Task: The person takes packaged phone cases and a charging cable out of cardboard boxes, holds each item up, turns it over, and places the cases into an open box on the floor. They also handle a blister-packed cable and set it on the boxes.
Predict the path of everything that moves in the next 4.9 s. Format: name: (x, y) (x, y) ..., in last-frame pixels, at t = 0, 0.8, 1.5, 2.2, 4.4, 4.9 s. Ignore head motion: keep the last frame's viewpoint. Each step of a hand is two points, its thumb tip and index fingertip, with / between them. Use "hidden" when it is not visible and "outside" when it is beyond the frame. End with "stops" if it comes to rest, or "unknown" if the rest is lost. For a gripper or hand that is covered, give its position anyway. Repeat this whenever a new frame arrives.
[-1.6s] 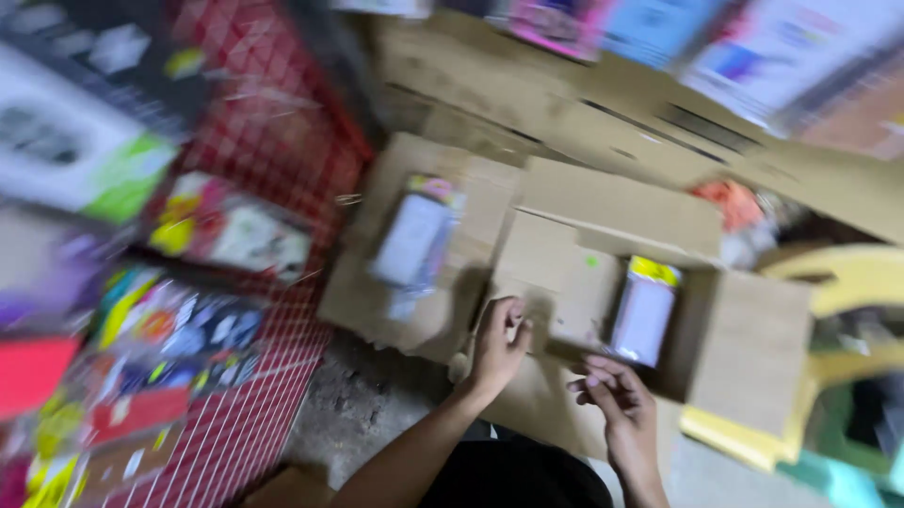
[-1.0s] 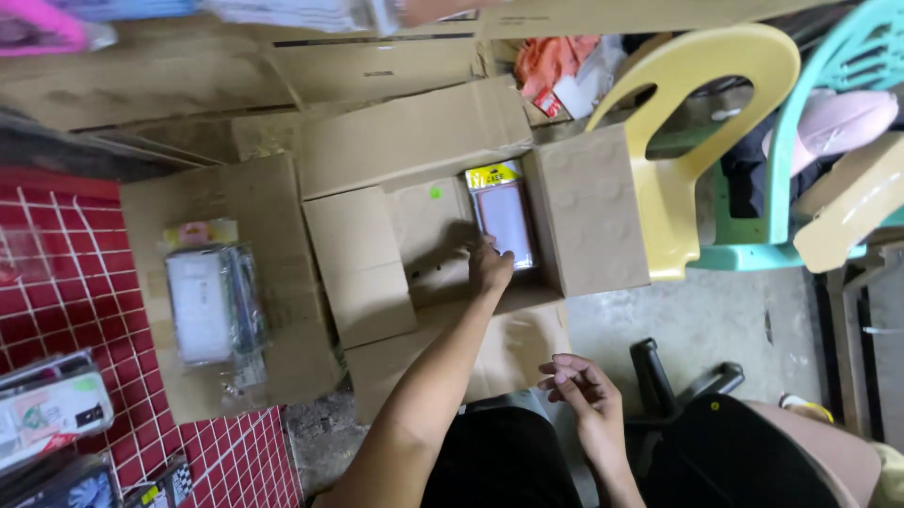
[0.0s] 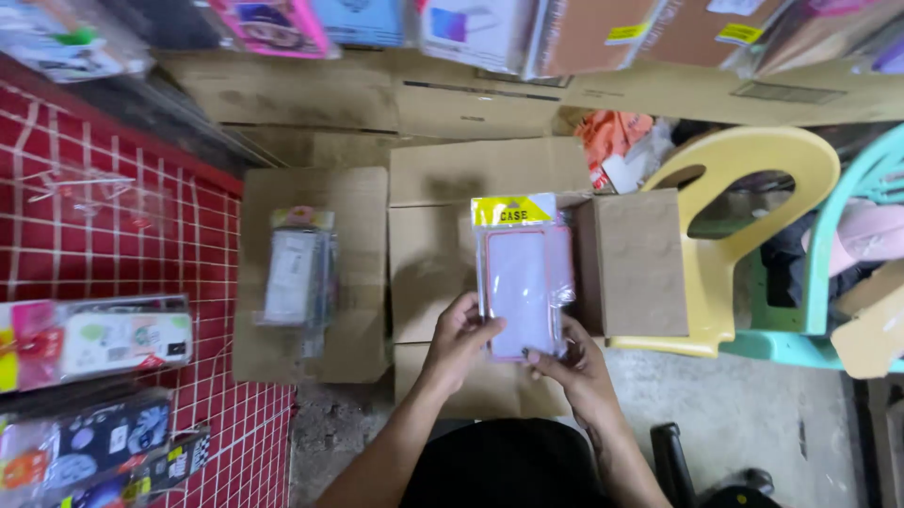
pink phone case in yellow-header package: (518, 282) (455, 327) (437, 341) (400, 317) outside outside
left hand: (503, 321)/(497, 308) (457, 394)/(447, 334) (485, 405)/(443, 350) (423, 353)/(423, 328) outside outside
right hand: (532, 355)/(540, 318) (498, 388)/(492, 355) (469, 402)/(479, 349) (452, 412)/(452, 386) unknown

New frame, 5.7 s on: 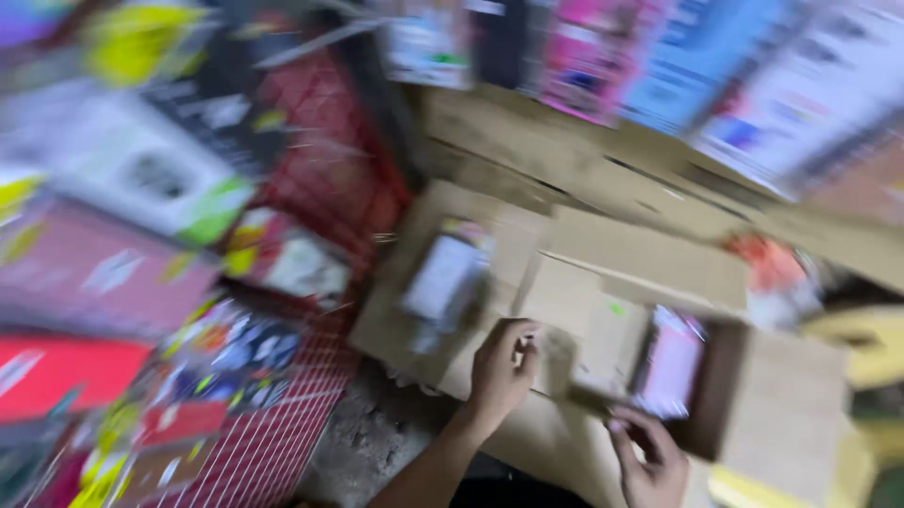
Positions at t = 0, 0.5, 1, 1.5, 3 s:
pink Adidas phone case package: (671, 364) (671, 364) (665, 357) (662, 359) (567, 361)
left hand: (532, 344)/(531, 325) (636, 386)/(632, 363) (643, 383)/(639, 377) (621, 392)/(627, 379) (556, 358)/(610, 385)
right hand: (617, 424)/(622, 409) (682, 463)/(684, 452) (701, 471)/(704, 459) (653, 421)/(662, 395) (567, 468)/(574, 446)

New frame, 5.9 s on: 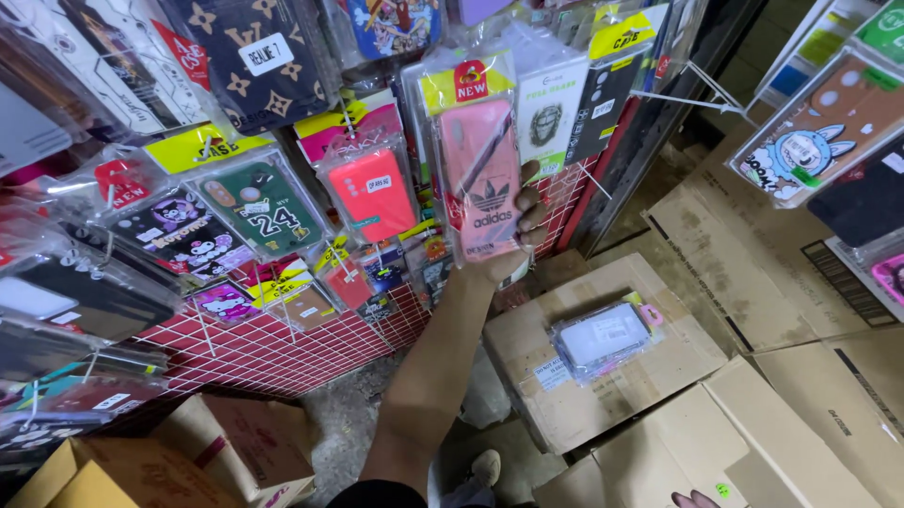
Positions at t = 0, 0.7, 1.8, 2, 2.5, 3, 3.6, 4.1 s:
hot pink F7 phone case package: outside outside outside outside outside (717, 491) (704, 491) (697, 485)
left hand: (468, 186)/(536, 168) (582, 334)/(603, 337) outside outside outside outside/(677, 485) outside/(673, 485) (665, 473)/(667, 472)

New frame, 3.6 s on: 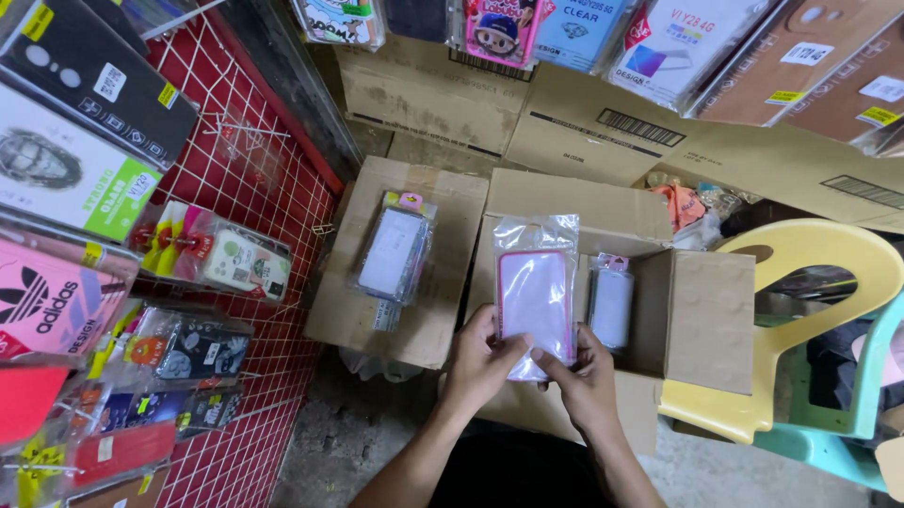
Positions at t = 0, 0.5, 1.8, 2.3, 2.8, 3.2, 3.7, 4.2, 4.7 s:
hot pink F7 phone case package: (535, 305) (532, 303) (463, 293) (394, 247) (401, 249) (389, 245) (377, 245) stops
pale lavender phone case package: (610, 303) (610, 303) (610, 303) (610, 303) (610, 303) (610, 303) (610, 303) (601, 287) (597, 282)
left hand: (528, 341)/(520, 320) (506, 320)/(509, 315) (463, 296)/(497, 301) (367, 248)/(368, 240) (373, 245)/(367, 239) (431, 238)/(428, 224) (576, 305)/(575, 292) (590, 311)/(580, 299) (574, 303)/(569, 291)
right hand: (538, 351)/(545, 334) (569, 334)/(554, 324) (570, 332)/(550, 329) (564, 339)/(548, 334) (578, 343)/(564, 336) (587, 348)/(574, 340) (616, 369)/(603, 360) (638, 375)/(625, 366) (624, 371)/(647, 342)

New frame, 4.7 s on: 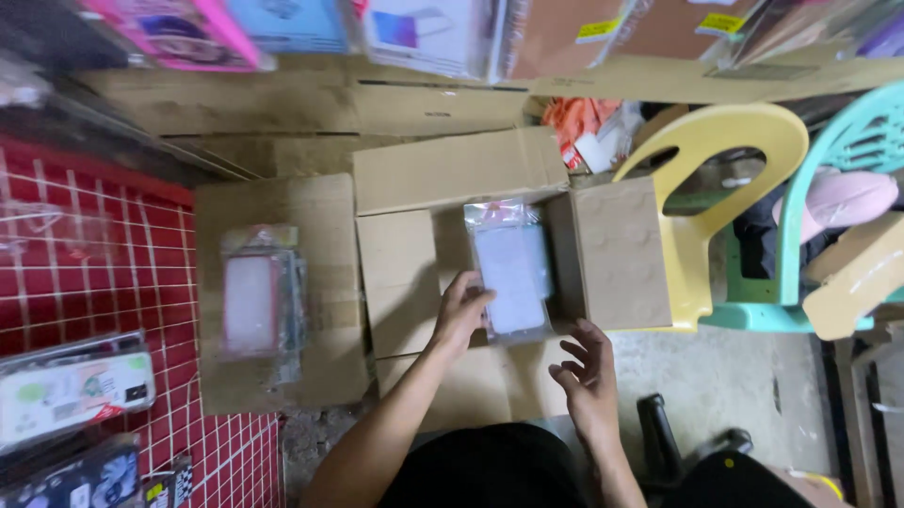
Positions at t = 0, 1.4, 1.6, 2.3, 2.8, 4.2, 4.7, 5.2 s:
pale lavender phone case package: (508, 272) (407, 349) (405, 347) (285, 353) (280, 346) (252, 294) (231, 291) (231, 291)
left hand: (494, 293)/(488, 277) (411, 431)/(387, 371) (404, 429)/(384, 373) (312, 408)/(345, 405) (303, 411)/(334, 402) (206, 333)/(179, 321) (471, 311)/(476, 295) (523, 277)/(505, 257)
right hand: (553, 368)/(573, 328) (448, 418)/(450, 378) (447, 415)/(448, 380) (465, 407)/(454, 385) (460, 406)/(448, 384) (476, 382)/(465, 366) (521, 378)/(512, 363) (574, 384)/(565, 369)

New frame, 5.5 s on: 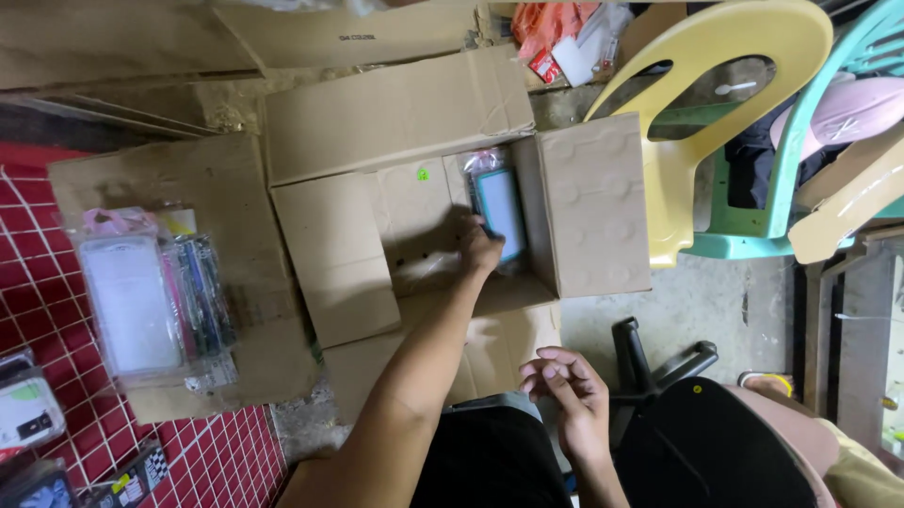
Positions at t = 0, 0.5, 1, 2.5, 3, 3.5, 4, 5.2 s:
teal patterned phone case package: (499, 210) (460, 268) (393, 356) (319, 430) (177, 486) outside (207, 400) (59, 381)
left hand: (501, 238)/(482, 221) (447, 299)/(446, 282) (375, 468)/(326, 391) (315, 493)/(298, 436) (234, 489)/(267, 506) outside (180, 454)/(208, 382) (92, 383)/(62, 366)
right hand: (551, 371)/(541, 355) (506, 372)/(530, 323) (422, 430)/(423, 377) (378, 502)/(369, 452) (416, 470)/(401, 427) (417, 462)/(403, 425) (427, 455)/(413, 419) (437, 422)/(424, 394)

